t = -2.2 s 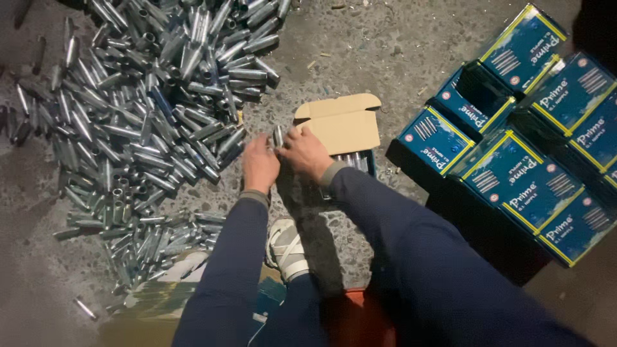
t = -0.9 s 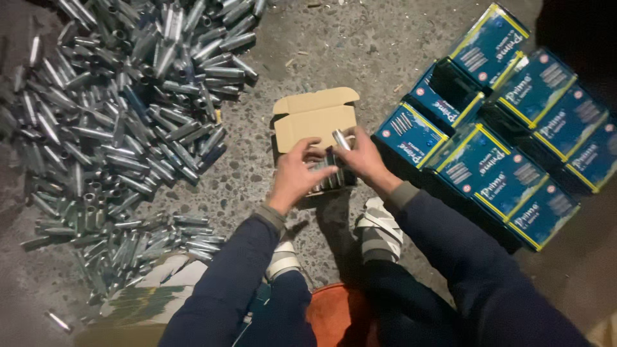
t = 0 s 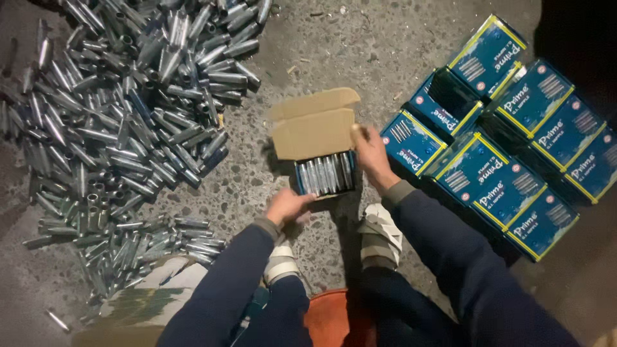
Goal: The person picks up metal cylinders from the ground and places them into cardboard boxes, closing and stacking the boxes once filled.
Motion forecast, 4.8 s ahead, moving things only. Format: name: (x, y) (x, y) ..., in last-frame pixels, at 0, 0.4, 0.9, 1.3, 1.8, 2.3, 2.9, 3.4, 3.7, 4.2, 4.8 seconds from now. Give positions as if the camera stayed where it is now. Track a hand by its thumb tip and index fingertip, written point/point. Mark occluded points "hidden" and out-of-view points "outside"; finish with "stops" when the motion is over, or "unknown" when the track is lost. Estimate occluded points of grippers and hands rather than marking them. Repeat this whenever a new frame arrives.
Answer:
blue Prime cardboard box: (323, 169) (316, 172) (304, 160) (307, 155) (307, 167) (305, 162) (310, 164) (310, 160) (309, 160) (307, 156) (305, 160)
left hand: (314, 201)/(301, 201) (289, 177)/(288, 172) (286, 178)/(269, 175) (307, 176)/(292, 171) (303, 192)/(287, 168) (294, 157)/(287, 157) (289, 171)/(278, 149) (286, 172)/(292, 162) (285, 162)/(269, 154) (286, 166)/(278, 148) (287, 174)/(279, 152)
right hand: (349, 126)/(352, 135) (327, 178)/(319, 132) (316, 154)/(328, 106) (315, 153)/(347, 135) (326, 187)/(333, 147) (324, 141)/(329, 133) (328, 166)/(327, 145) (334, 166)/(327, 154) (338, 149)/(353, 146) (333, 153)/(339, 130) (337, 162)/(332, 137)

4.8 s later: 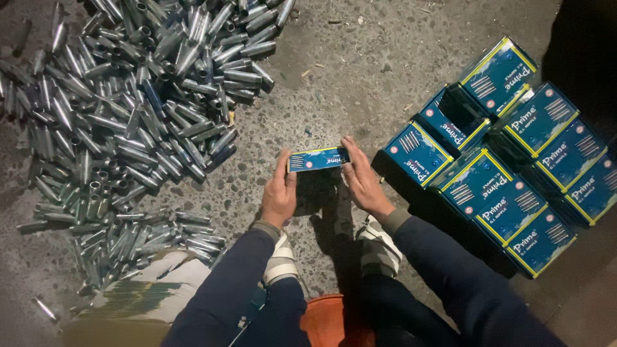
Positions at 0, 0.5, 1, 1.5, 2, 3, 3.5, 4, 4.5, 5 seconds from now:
blue Prime cardboard box: (317, 161) (317, 157) (318, 161) (320, 159) (334, 159) (434, 137) (433, 140) (428, 144) stops
left hand: (294, 175)/(288, 153) (291, 167)/(284, 147) (292, 152)/(283, 142) (312, 170)/(301, 140) (301, 161)/(295, 164) (318, 175)/(309, 160) (315, 177)/(303, 161) (245, 197)/(230, 176) (124, 318)/outside (109, 339)/outside
right hand: (345, 166)/(342, 141) (351, 157)/(344, 140) (341, 142)/(343, 145) (352, 124)/(340, 96) (287, 163)/(285, 125) (422, 149)/(397, 130) (423, 162)/(397, 136) (401, 159)/(375, 134) (363, 181)/(344, 165) (352, 189)/(331, 177)

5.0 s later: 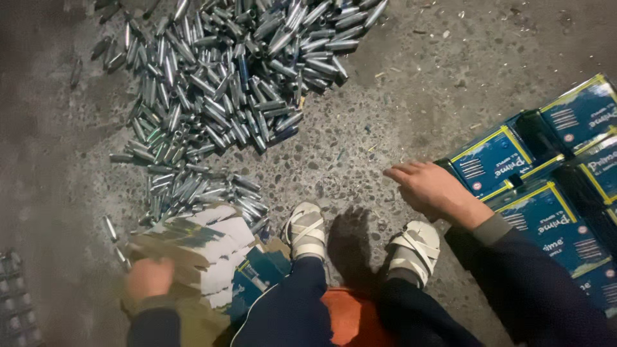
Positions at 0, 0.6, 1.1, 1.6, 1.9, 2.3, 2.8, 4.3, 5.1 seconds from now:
blue Prime cardboard box: (178, 275) (299, 117) (373, 78) (343, 146) (326, 137) (327, 134) (318, 137) (370, 158) (351, 165)
left hand: (161, 259)/(158, 279) (217, 167)/(210, 140) (359, 126)/(318, 97) (343, 147)/(349, 156) (311, 136)/(332, 125) (317, 141)/(330, 126) (320, 166)/(321, 151) (358, 169)/(354, 112) (330, 174)/(329, 173)
right hand: (401, 186)/(384, 171) (386, 135)/(390, 114) (395, 146)/(391, 134) (416, 125)/(385, 127) (371, 163)/(383, 166) (366, 187)/(356, 161) (367, 165)/(380, 168) (366, 172)/(371, 174) (390, 164)/(399, 159)

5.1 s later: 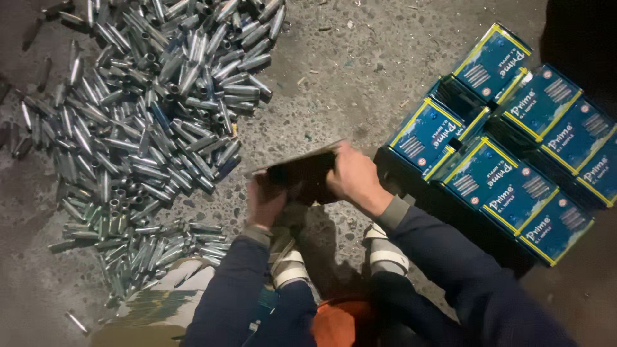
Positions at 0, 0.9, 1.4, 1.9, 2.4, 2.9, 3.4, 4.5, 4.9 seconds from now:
blue Prime cardboard box: (301, 178) (310, 182) (322, 176) (319, 169) (322, 179) (321, 170) (319, 169) (320, 169) (315, 169)
bunch of metal cylinders: hidden hidden hidden hidden hidden hidden hidden (239, 162) (218, 155)
left hand: (287, 190)/(286, 190) (288, 173)/(274, 164) (299, 178)/(293, 164) (291, 179)/(279, 170) (299, 187)/(289, 177) (296, 178)/(285, 172) (290, 172)/(281, 172) (232, 159)/(231, 155) (227, 165)/(213, 160)
right hand: (333, 170)/(341, 161) (348, 140)/(347, 155) (352, 137)/(354, 145) (338, 158)/(375, 141) (341, 177)/(358, 165) (337, 172)/(358, 166) (341, 163)/(360, 165) (338, 168)/(346, 159) (336, 162)/(345, 154)

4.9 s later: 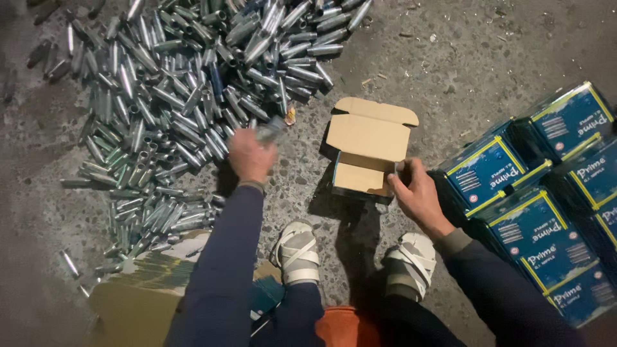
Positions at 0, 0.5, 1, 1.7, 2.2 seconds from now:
bunch of metal cylinders: (262, 133) (233, 128) (236, 141) (229, 153) (324, 161)
left hand: (269, 146)/(256, 136) (247, 133)/(215, 135) (246, 152)/(226, 146) (234, 171)/(216, 160) (341, 173)/(324, 165)
right hand: (391, 175)/(399, 169) (399, 178)/(405, 174) (394, 181)/(397, 178) (394, 182)/(397, 179) (360, 169)/(363, 163)

